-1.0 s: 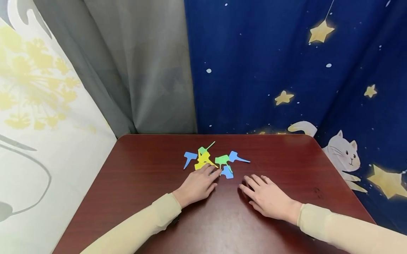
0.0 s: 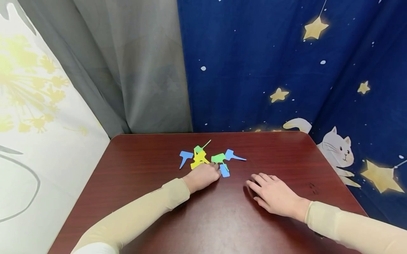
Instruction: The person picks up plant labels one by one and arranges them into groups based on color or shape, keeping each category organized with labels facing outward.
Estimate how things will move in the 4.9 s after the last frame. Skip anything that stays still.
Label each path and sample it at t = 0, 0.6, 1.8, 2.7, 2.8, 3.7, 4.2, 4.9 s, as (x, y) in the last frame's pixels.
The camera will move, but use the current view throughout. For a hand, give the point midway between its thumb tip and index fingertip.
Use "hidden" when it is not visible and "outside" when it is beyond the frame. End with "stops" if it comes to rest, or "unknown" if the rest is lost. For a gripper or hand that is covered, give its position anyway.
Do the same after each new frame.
green plant label: (216, 159) (212, 161) (208, 166) (187, 164) (181, 164) (140, 178) (134, 184) (133, 188)
left hand: (212, 175) (212, 176) (199, 170) (173, 171) (168, 172) (126, 188) (122, 199) (121, 206)
right hand: (247, 192) (248, 192) (236, 178) (227, 163) (225, 161) (216, 144) (210, 145) (204, 143)

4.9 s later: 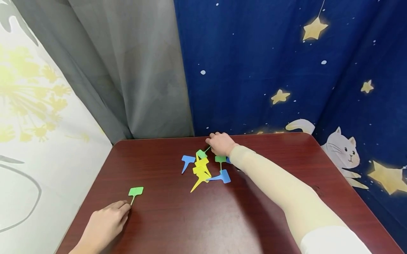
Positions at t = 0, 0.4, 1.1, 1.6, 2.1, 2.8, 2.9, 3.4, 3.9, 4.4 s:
green plant label: (202, 154) (202, 154) (202, 154) (202, 155) (204, 154) (202, 150) (202, 150) (201, 151) (190, 151) (177, 160)
left hand: (123, 211) (121, 211) (128, 203) (129, 204) (129, 201) stops
right hand: (206, 146) (204, 148) (205, 148) (206, 150) (208, 150) (205, 148) (205, 147) (201, 147) (193, 152) (179, 159)

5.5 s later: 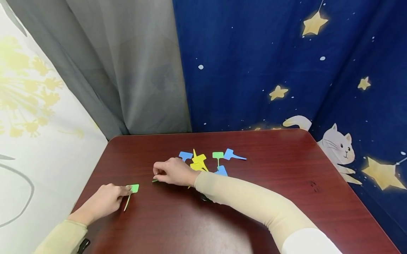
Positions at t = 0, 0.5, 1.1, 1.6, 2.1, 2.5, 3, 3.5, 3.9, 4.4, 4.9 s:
green plant label: (156, 181) (151, 184) (149, 185) (146, 189) (145, 189) (143, 189) (144, 189) (147, 187) stops
left hand: (123, 196) (123, 196) (123, 195) (128, 196) (126, 195) (126, 195) (127, 195) (133, 195) (134, 196) stops
right hand: (152, 178) (146, 184) (147, 186) (142, 191) (141, 191) (140, 191) (140, 191) (157, 175) (178, 164) (196, 157) (213, 154)

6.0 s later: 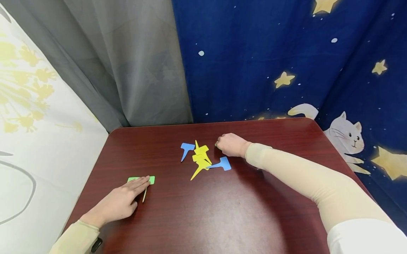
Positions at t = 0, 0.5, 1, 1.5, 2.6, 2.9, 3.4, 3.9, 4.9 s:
green plant label: (217, 145) (217, 142) (210, 139) (194, 144) (169, 167) (166, 175) (165, 179) (161, 180) (160, 179)
right hand: (218, 148) (219, 143) (211, 142) (198, 148) (174, 164) (169, 171) (165, 178) (161, 180) (162, 181)

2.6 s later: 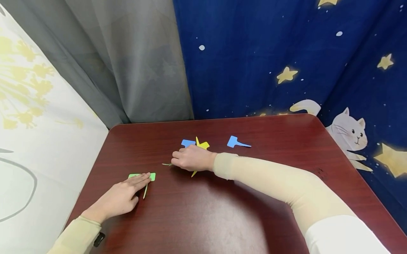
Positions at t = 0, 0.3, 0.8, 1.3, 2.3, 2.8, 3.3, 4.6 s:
green plant label: (170, 164) (166, 172) (165, 176) stops
left hand: (140, 187) (140, 186) (140, 186) (140, 186) (140, 186) (139, 186) (145, 187) (151, 186)
right hand: (174, 161) (169, 168) (165, 175) (161, 177) (163, 178) (162, 178) (169, 164) (180, 157)

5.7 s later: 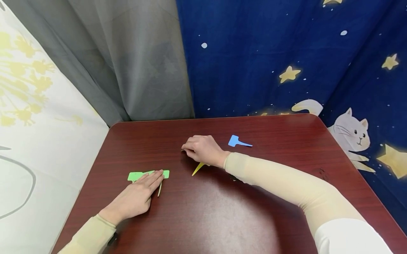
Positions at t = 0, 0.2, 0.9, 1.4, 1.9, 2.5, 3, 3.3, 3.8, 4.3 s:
blue plant label: (183, 150) (181, 153) (175, 166) (175, 169) (177, 172) (175, 174) (175, 176) stops
left hand: (152, 184) (152, 184) (152, 184) (152, 184) (152, 184) (152, 184) (152, 185) (152, 185) (153, 183) (165, 186)
right hand: (180, 150) (179, 153) (173, 167) (172, 177) (172, 188) (171, 190) (172, 185) (172, 185) (176, 174) (201, 151)

